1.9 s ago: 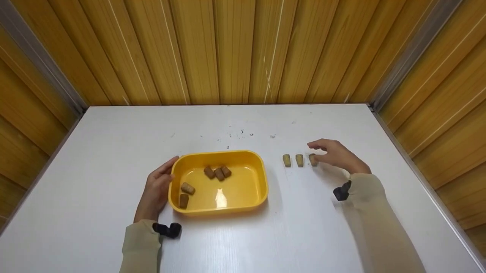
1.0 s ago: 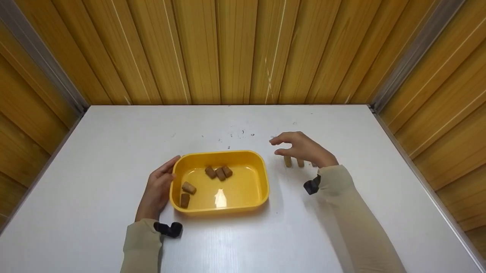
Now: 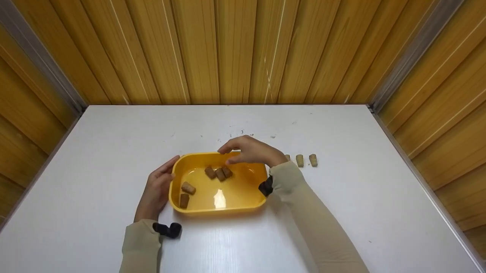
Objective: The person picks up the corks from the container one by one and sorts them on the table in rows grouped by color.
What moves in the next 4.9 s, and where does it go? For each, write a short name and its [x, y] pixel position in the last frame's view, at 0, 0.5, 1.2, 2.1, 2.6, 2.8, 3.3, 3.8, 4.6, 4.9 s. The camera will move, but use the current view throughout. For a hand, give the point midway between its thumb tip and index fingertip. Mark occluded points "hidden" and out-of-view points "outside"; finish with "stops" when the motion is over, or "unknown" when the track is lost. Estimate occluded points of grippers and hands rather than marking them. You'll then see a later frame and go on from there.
light tan cork: [188, 188] [188, 188] [188, 188] [189, 188] [193, 185] [195, 181] [206, 170] [224, 161] [269, 151] [287, 150]
right hand: [227, 161] [208, 170] [194, 186] [193, 191] [195, 187] [197, 183] [209, 172] [228, 163] [272, 153] [291, 153]

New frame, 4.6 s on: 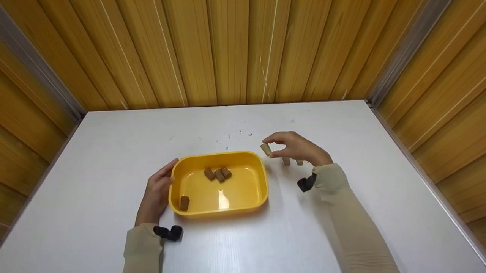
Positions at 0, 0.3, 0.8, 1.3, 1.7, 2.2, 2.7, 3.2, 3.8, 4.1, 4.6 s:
light tan cork: [267, 149] [285, 148] [305, 149] [317, 150] [321, 153] [322, 156] [323, 156] [320, 157] stops
right hand: [270, 152] [289, 151] [310, 152] [323, 153] [327, 155] stops

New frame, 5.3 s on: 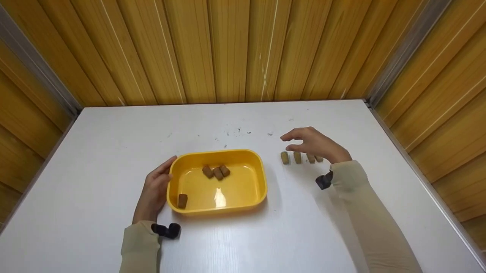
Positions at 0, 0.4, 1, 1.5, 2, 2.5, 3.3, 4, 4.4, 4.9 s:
dark brown cork: [225, 171] [225, 171] [225, 171] [225, 171] [225, 171] [224, 170] [223, 171] [221, 170] [225, 165] [233, 154]
right hand: [288, 147] [270, 150] [248, 155] [235, 162] [229, 171] [229, 174] [226, 176] [226, 174] [228, 170] [237, 161]

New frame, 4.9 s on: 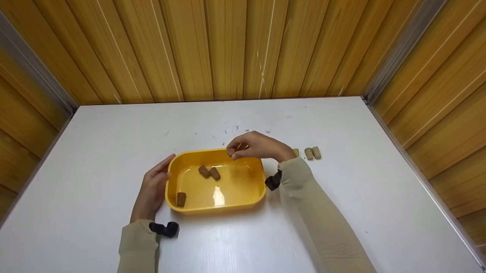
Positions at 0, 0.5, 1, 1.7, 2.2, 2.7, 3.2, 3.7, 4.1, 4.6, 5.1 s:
dark brown cork: [231, 152] [248, 146] [265, 149] [278, 163] [284, 170] stops
right hand: [235, 158] [250, 149] [268, 154] [281, 168] [287, 174] [289, 172] [290, 171] [290, 172] [290, 171] [290, 169] [291, 162]

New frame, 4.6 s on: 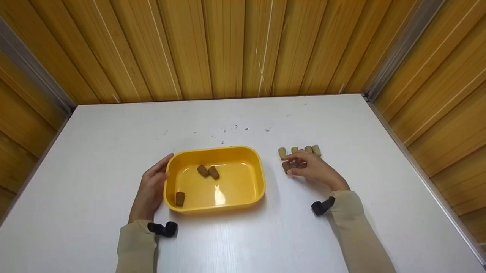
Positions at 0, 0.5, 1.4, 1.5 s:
right hand: [290, 168] [291, 161] [268, 148] [263, 147]

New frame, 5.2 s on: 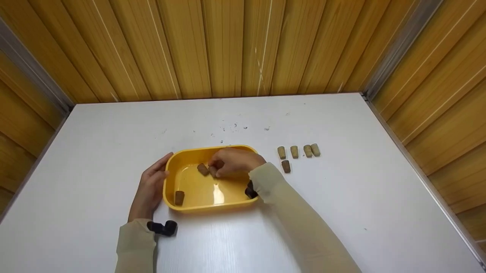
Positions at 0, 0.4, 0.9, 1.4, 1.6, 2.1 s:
dark brown cork: [213, 171] [215, 166] [223, 157] [241, 150] [249, 150] [269, 154]
right hand: [217, 176] [220, 172] [228, 163] [246, 153] [254, 153] [273, 157]

